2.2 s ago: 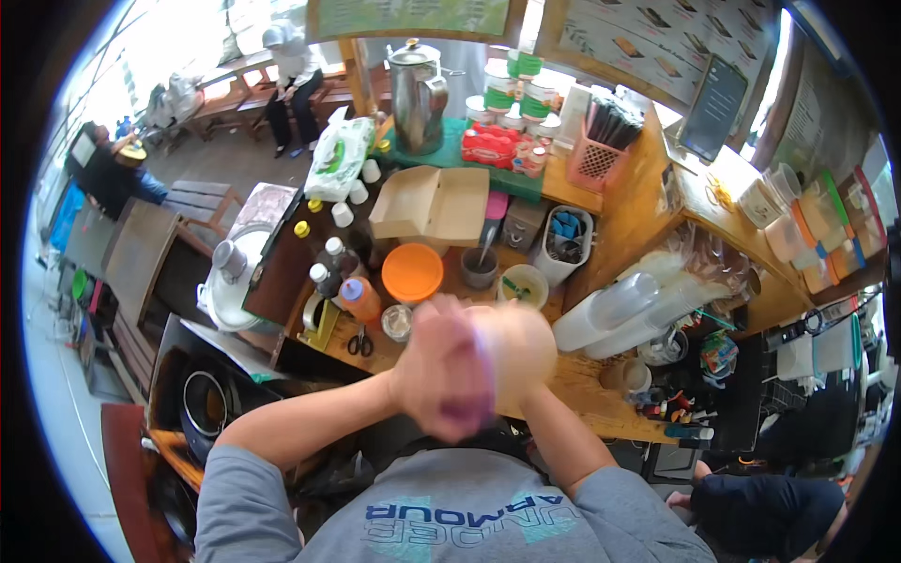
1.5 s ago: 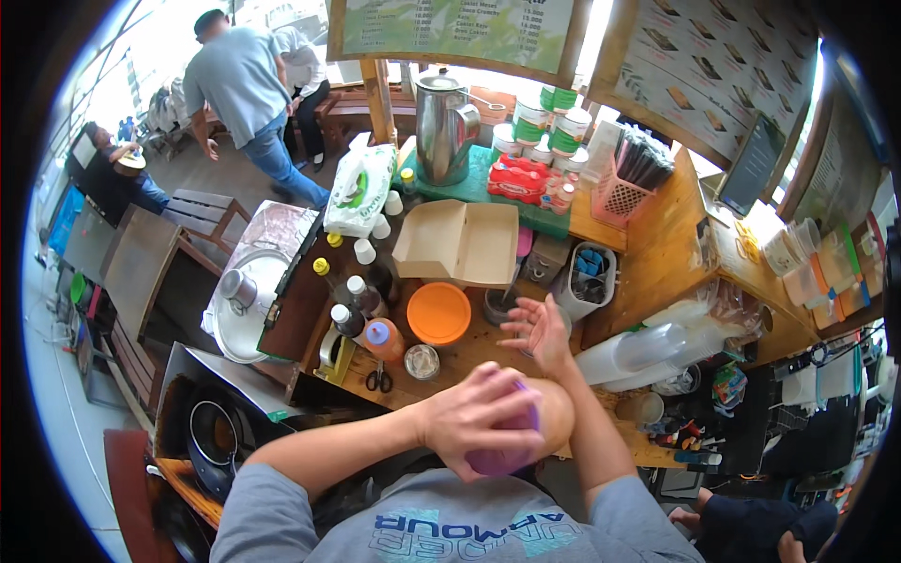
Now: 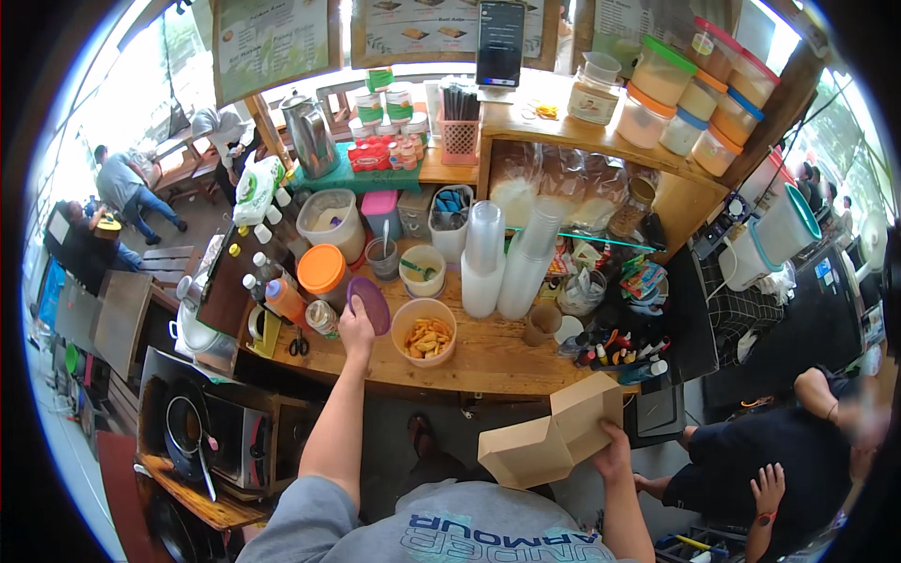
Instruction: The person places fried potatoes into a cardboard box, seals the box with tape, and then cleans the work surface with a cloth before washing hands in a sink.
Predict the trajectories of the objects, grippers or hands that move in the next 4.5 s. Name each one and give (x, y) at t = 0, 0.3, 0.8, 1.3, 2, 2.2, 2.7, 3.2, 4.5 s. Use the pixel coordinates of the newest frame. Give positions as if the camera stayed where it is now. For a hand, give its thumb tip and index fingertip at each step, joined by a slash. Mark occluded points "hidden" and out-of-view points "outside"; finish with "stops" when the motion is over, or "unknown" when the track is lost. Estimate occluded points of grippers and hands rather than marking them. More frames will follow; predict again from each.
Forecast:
round translucent plastic tub: (424, 332) (424, 332) (450, 331) (440, 327) (458, 330) (452, 324) (445, 320) (435, 318) (451, 336)
round purple lid: (369, 305) (395, 309) stops
brown cardboard takeaway box: (552, 434) (504, 418) (478, 395) (473, 402) (468, 395) (465, 390) (469, 387) stops
portion of fried potatoes: (427, 338) (427, 338) (450, 342) (461, 352) (476, 365) (475, 357) stops
left hand: (360, 296)/(361, 301) (373, 338)/(367, 343) (436, 335)/(428, 318) (434, 353)/(428, 306) (444, 371)/(463, 329) (443, 361)/(450, 314) (437, 357)/(443, 306) (431, 353)/(432, 300) (448, 374)/(461, 353)
right hand: (602, 427)/(598, 410) (534, 370)/(513, 369) (513, 343)/(493, 343) (505, 370)/(507, 371) (501, 366)/(501, 368) (499, 361)/(500, 364) (499, 362)/(501, 368) (519, 387)/(516, 399) (533, 448)/(537, 446)

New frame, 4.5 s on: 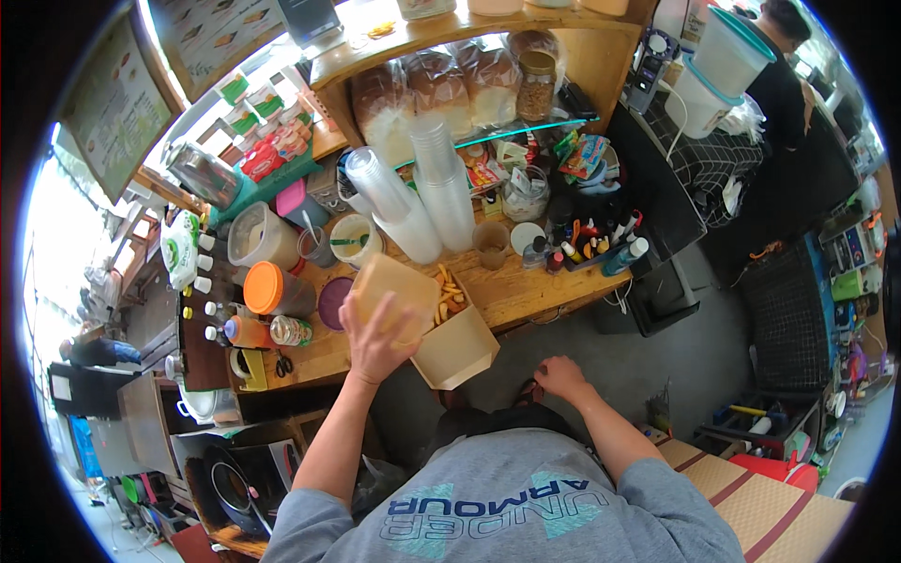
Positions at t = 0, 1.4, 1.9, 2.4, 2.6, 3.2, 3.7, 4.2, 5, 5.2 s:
round translucent plastic tub: (393, 298) (337, 301) (317, 300) stops
brown cardboard takeaway box: (453, 335) (453, 335) (441, 331) (428, 303) (427, 303) (443, 313) (416, 303) (416, 303) (417, 315) (434, 348)
yellow rubber band: hidden hidden hidden hidden hidden hidden (362, 46) (378, 189) hidden hidden
left hand: (409, 337)/(408, 312) (349, 316)/(311, 305) (403, 383)/(399, 357) (397, 292)/(393, 293) (395, 286)/(394, 287) (409, 290)/(398, 287) (353, 48)/(352, 52) (366, 175)/(367, 185) (406, 339)/(396, 336) (417, 368)/(394, 352)
right hand: (538, 373)/(544, 369) (520, 334)/(511, 319) (499, 340)/(481, 331) (465, 295)/(477, 293) (463, 293)/(475, 289) (465, 283)/(459, 294) (456, 287)/(482, 278) (393, 203)/(386, 197) (454, 335)/(438, 314) (476, 343)/(447, 336)

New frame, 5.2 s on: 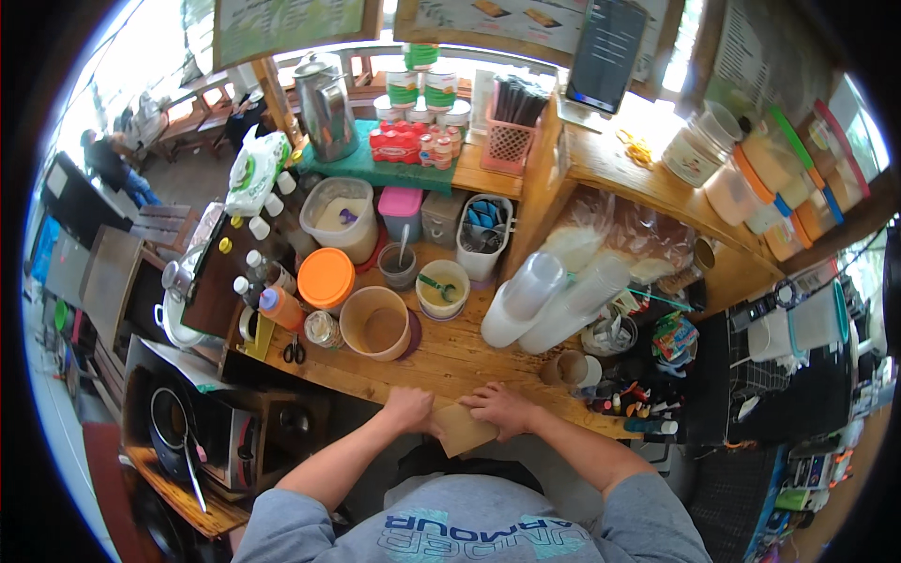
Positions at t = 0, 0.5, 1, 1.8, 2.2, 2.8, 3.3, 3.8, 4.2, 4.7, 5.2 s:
brown cardboard takeaway box: (463, 425) (462, 423) (476, 384) (474, 385) (472, 386) (483, 390) (486, 391) (485, 389) (492, 394) stops
left hand: (436, 432)/(420, 406) (487, 443)/(471, 424) (428, 288)/(429, 284) (436, 226)/(427, 224) (427, 227)/(423, 229) (461, 390)/(463, 387) (473, 396)/(478, 390) (465, 384)/(466, 384) (493, 394)/(493, 393) (266, 371)/(261, 371) (244, 344)/(245, 347)
right hand: (500, 437)/(480, 419) (493, 436)/(472, 412) (476, 417)/(494, 395) (467, 417)/(487, 397) (467, 417)/(484, 398) (477, 421)/(490, 393) (494, 403)/(504, 394) (488, 392)/(493, 394) (500, 404)/(508, 397) (507, 405)/(511, 401) (512, 405)/(517, 400)

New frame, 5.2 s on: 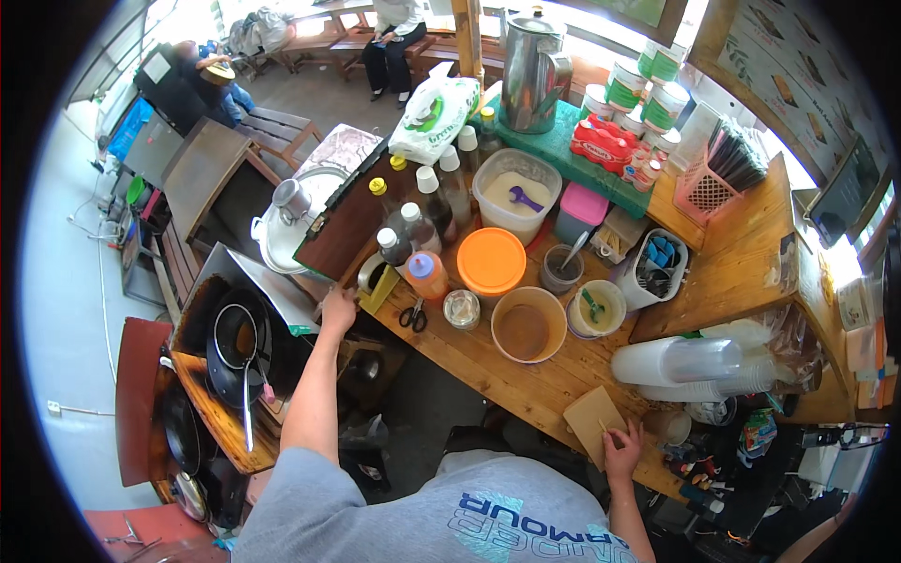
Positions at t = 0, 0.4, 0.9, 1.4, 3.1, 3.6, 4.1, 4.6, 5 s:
thin wooden toothpick: (604, 426) (585, 419) (590, 424) (588, 418) hidden (588, 417) hidden hidden hidden
small white sauce sachet: hidden hidden hidden hidden hidden (577, 425) (600, 438) stops
left hand: (350, 288)/(348, 291) (337, 335)/(338, 338) (590, 415)/(587, 415) (585, 406)/(580, 403) (699, 420)/(698, 418) (556, 408)/(551, 406) (574, 409)/(560, 401) (567, 407)/(559, 392) (492, 246)/(471, 258)
right hand: (606, 437)/(611, 433) (589, 429)/(593, 424) (594, 429)/(598, 425) (592, 425)/(593, 423) (570, 437)/(573, 423) (573, 439)/(571, 429) (591, 455)/(595, 450) (588, 460)/(598, 454) (540, 500)/(554, 493)

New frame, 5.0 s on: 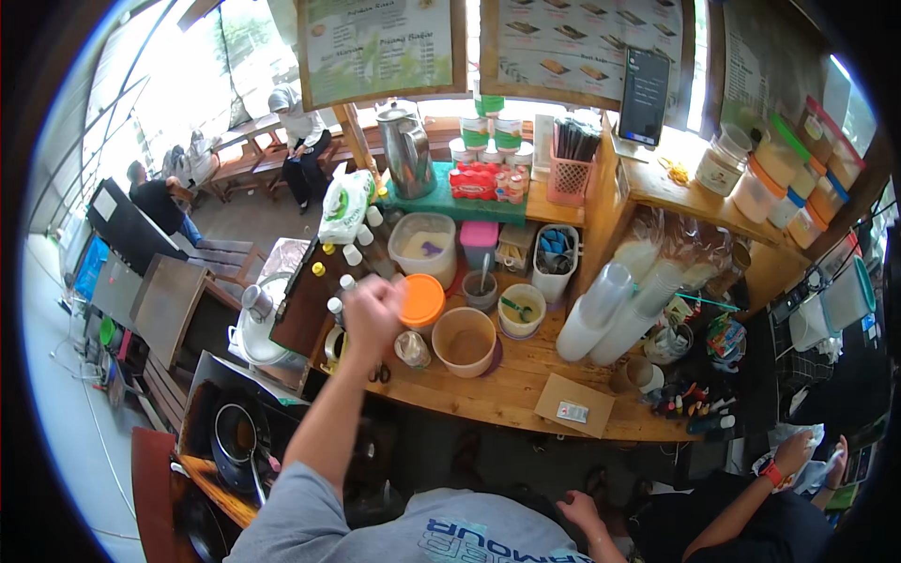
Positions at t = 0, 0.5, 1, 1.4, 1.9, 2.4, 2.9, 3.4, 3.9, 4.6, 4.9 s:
white paper tissue: (339, 177) (300, 173) (344, 352) (393, 418) (446, 425) (385, 373) (423, 446) (395, 419) (408, 448) (423, 448) (381, 434)
left hand: (403, 283)/(393, 298) (284, 169)/(280, 172) (357, 377)/(368, 361) (420, 453)/(430, 445) (447, 456)/(464, 450) (366, 383)/(377, 366) (393, 438)/(410, 428) (387, 401)/(398, 392) (423, 454)/(431, 452) (431, 451)/(438, 451) (408, 440)/(411, 440)
right hand: (559, 500)/(570, 491) (472, 430)/(489, 407) (363, 387)/(372, 358) (379, 368)/(399, 341) (405, 379)/(419, 365) (401, 407)/(423, 360) (401, 441)/(445, 369) (384, 478)/(411, 384) (392, 492)/(392, 443) (398, 481)/(401, 432) (378, 477)/(385, 405)

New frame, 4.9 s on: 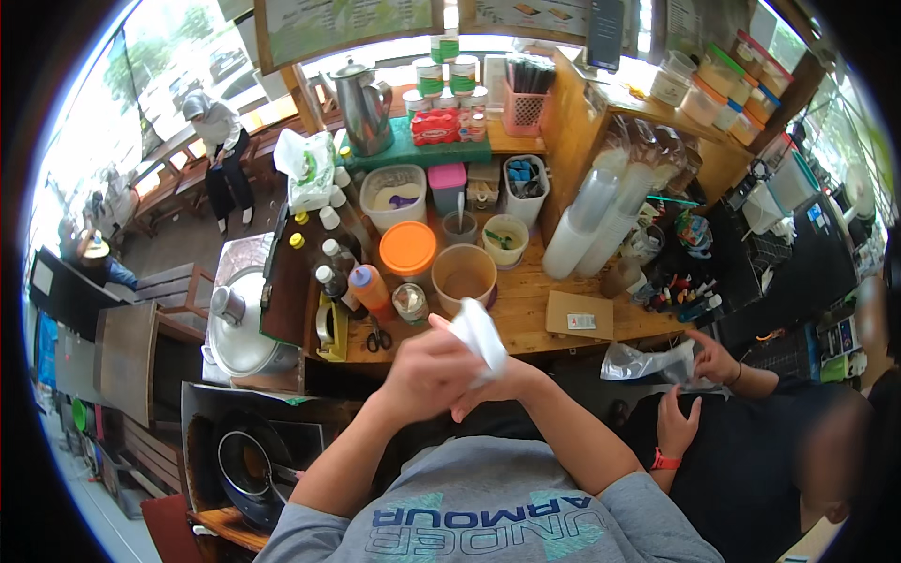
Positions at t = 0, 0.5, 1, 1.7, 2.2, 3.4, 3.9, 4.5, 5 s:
white paper tissue: (480, 339) (396, 324) (362, 338) (391, 356) (401, 337) (415, 488) (405, 518) outside outside
left hand: (473, 365)/(478, 361) (411, 357)/(413, 351) (378, 366)/(376, 357) (399, 379)/(394, 371) (416, 369)/(408, 361) (432, 491)/(429, 491) (424, 522)/(420, 523) outside outside
right hand: (452, 419)/(427, 343) (417, 423)/(381, 371) (398, 442)/(350, 360) (391, 425)/(359, 366) (398, 377)/(402, 298) (423, 494)/(372, 464) (419, 514)/(368, 491) outside/(348, 545) outside

